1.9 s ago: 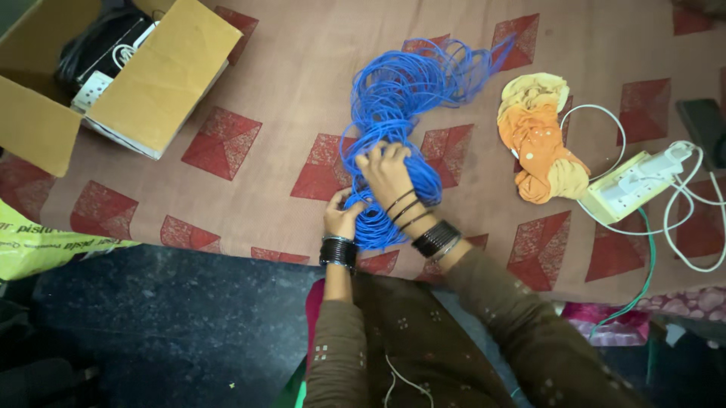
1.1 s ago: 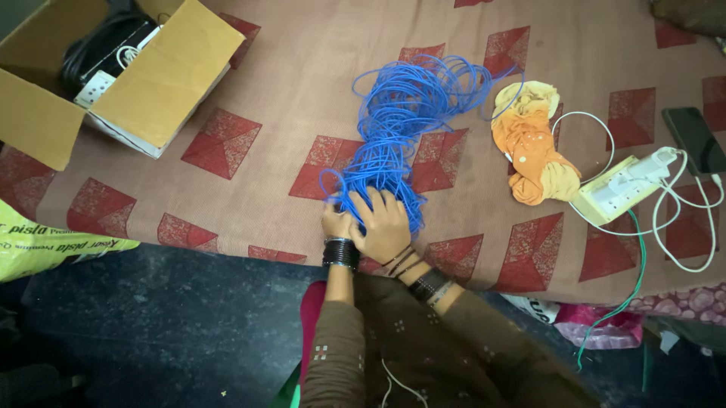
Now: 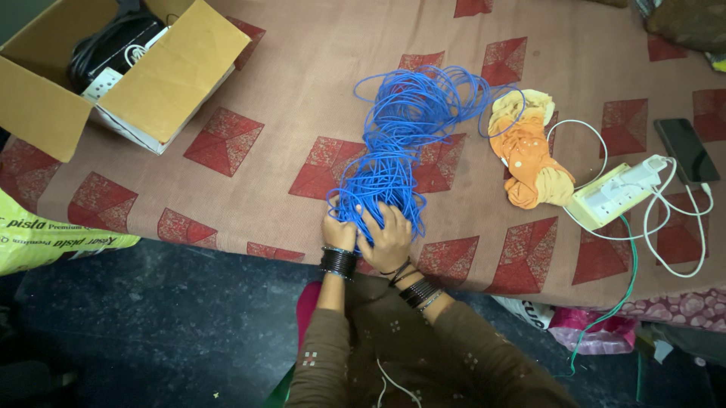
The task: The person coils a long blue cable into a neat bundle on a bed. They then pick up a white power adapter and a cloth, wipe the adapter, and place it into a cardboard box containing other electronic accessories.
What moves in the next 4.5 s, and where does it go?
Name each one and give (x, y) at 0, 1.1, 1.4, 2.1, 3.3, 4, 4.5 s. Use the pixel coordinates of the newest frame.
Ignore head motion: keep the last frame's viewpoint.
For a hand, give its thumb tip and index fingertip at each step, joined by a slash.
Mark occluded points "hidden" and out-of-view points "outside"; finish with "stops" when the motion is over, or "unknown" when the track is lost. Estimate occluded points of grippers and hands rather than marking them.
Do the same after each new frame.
long blue cable: (392, 156) (403, 157) (403, 151) (398, 154) (405, 159) (408, 159) (414, 161)
right hand: (361, 231)/(362, 207) (450, 157)/(471, 134) (385, 180)/(411, 142) (384, 171)/(446, 139) (393, 203)/(409, 184) (432, 220)/(430, 189) (400, 223)/(411, 200)

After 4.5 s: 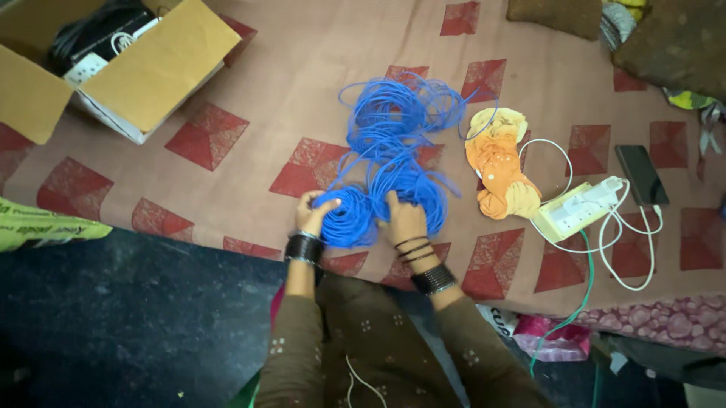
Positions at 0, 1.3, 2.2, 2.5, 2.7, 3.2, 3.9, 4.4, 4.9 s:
long blue cable: (392, 162) (405, 157) (411, 149) (412, 148) (412, 148) (412, 149) (413, 147) stops
left hand: (338, 203)/(324, 193) (331, 209)/(330, 174) (340, 215)/(337, 179) (341, 217)/(338, 179) (341, 217)/(338, 180) (340, 217)/(338, 180) (346, 216)/(337, 176) (406, 140)/(412, 92) (414, 143)/(416, 122)
right hand: (376, 222)/(388, 200) (400, 216)/(407, 194) (403, 191)/(413, 171) (404, 192)/(413, 172) (404, 192)/(413, 172) (404, 192)/(413, 173) (403, 192)/(411, 173) (399, 197)/(410, 177) (399, 200)/(410, 170)

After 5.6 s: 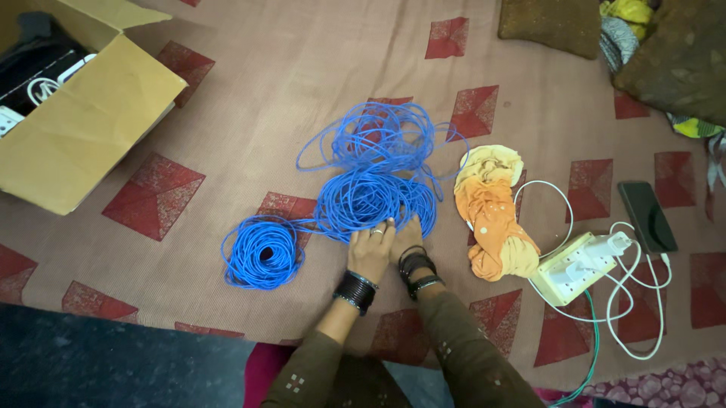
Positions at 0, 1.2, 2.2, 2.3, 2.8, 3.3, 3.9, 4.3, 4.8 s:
long blue cable: (369, 193) (372, 196) (377, 205) (377, 204) (376, 202) (374, 198) (373, 195) (379, 203) (370, 191)
left hand: (385, 235)/(390, 220) (403, 231)/(394, 208) (396, 241)/(398, 221) (396, 240)/(398, 221) (399, 238)/(385, 216) (400, 238)/(374, 212) (394, 235)/(372, 209) (402, 241)/(375, 215) (414, 263)/(414, 230)
right hand: (380, 230)/(383, 215) (378, 243)/(386, 220) (382, 238)/(383, 228) (381, 236)/(384, 222) (387, 241)/(387, 228) (429, 233)/(426, 230) (594, 77)/(579, 85) (662, 89)/(642, 106) (462, 248)/(479, 240)

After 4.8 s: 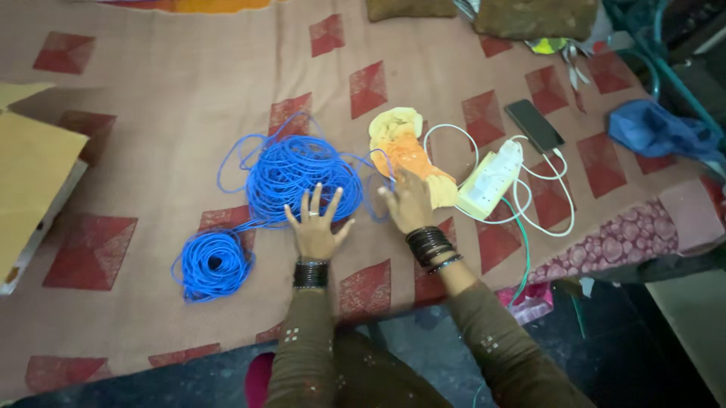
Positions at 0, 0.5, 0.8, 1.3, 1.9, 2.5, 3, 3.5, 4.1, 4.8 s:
orange and yellow cloth: (406, 153) (404, 169) (420, 166) (420, 166) (420, 166) (420, 166) (405, 177) (353, 235) (390, 205) (361, 229)
white power adapter: (488, 181) (488, 181) (503, 186) (493, 179) (490, 166) (395, 204) (281, 225) (290, 233) (253, 254) (290, 256)
white charging cable: (468, 138) (468, 138) (468, 138) (468, 138) (519, 138) (475, 187) (374, 178) (394, 172) (343, 211) (389, 211)
cream power strip: (487, 186) (487, 186) (487, 186) (506, 171) (522, 178) (489, 178) stops
left hand: (351, 221)/(339, 191) (364, 221)/(356, 196) (441, 233)/(437, 222) (487, 202)/(477, 180) (512, 214)/(484, 185) (399, 204)/(398, 196) (286, 233)/(266, 228) (297, 253)/(282, 234) (248, 274)/(229, 265) (286, 273)/(270, 260)
right hand: (382, 190)/(394, 179) (395, 206)/(386, 204) (488, 192)/(504, 190) (487, 193)/(502, 176) (504, 172)/(518, 158) (428, 205)/(417, 203) (404, 214)/(421, 193) (311, 256)/(311, 235) (425, 195)/(450, 186) (340, 261)/(343, 245)

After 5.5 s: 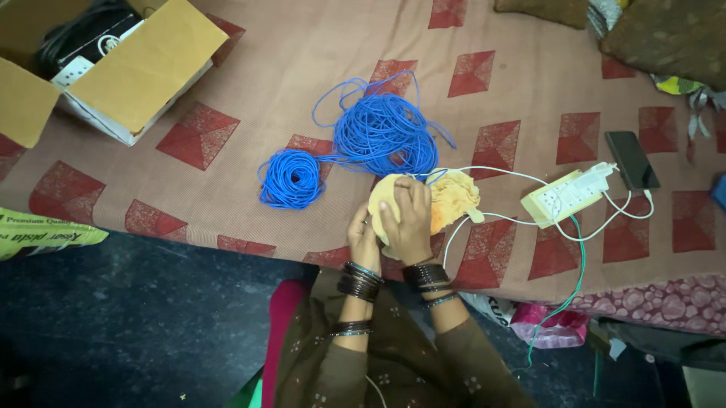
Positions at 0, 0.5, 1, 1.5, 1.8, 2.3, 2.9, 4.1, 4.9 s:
orange and yellow cloth: (422, 204) (416, 207) (420, 206) (419, 212) (420, 213) (422, 213) (419, 196) outside outside
white power adapter: (370, 218) (369, 219) (374, 205) (373, 215) (368, 214) (353, 217) (346, 186) outside outside
white charging cable: (499, 170) (495, 173) (493, 174) (493, 175) (494, 177) (495, 177) (493, 168) outside outside
left hand: (374, 214)/(377, 199) (381, 220)/(377, 206) (369, 209)/(368, 195) (380, 216)/(380, 205) (378, 216)/(372, 201) (355, 218)/(351, 207) (336, 178)/(337, 173) outside outside
right hand: (385, 203)/(397, 190) (377, 214)/(393, 193) (394, 213)/(403, 197) (376, 231)/(397, 215) (381, 233)/(390, 202) (370, 237)/(378, 214) (403, 195)/(403, 176) outside outside

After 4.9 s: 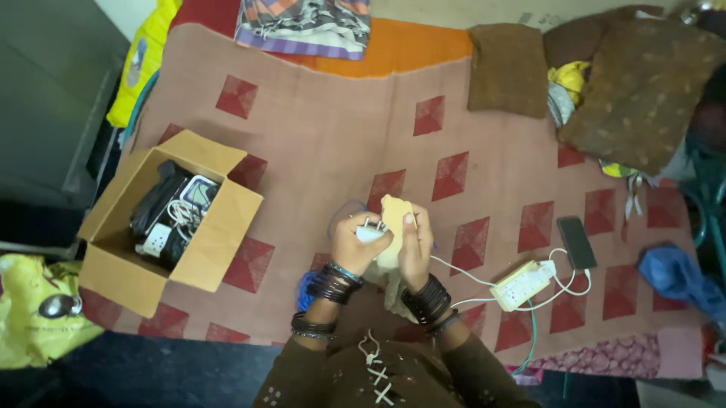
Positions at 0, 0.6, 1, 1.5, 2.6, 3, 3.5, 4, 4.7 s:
orange and yellow cloth: (394, 236) (381, 225) (356, 252) (419, 256) (375, 231) (364, 262) (361, 265) (364, 265) (389, 261)
white power adapter: (370, 233) (349, 210) (319, 194) (281, 171) (342, 185) (337, 185) (349, 188) (353, 188) (296, 159)
white charging cable: (457, 269) (443, 259) (434, 258) (403, 201) (444, 262) (437, 254) (437, 251) (441, 252) (387, 220)
left hand: (391, 233)/(386, 227) (370, 210)/(366, 206) (339, 184)/(334, 180) (301, 163)/(298, 159) (361, 178)/(358, 176) (316, 167)/(332, 168) (331, 172)/(342, 172) (369, 191)/(351, 165) (320, 163)/(295, 136)
right hand: (410, 217)/(400, 207) (381, 219)/(385, 204) (375, 225)/(382, 210) (471, 238)/(471, 231) (385, 201)/(388, 185) (366, 213)/(360, 215) (361, 206)/(362, 203) (363, 212)/(366, 209) (407, 224)/(410, 233)

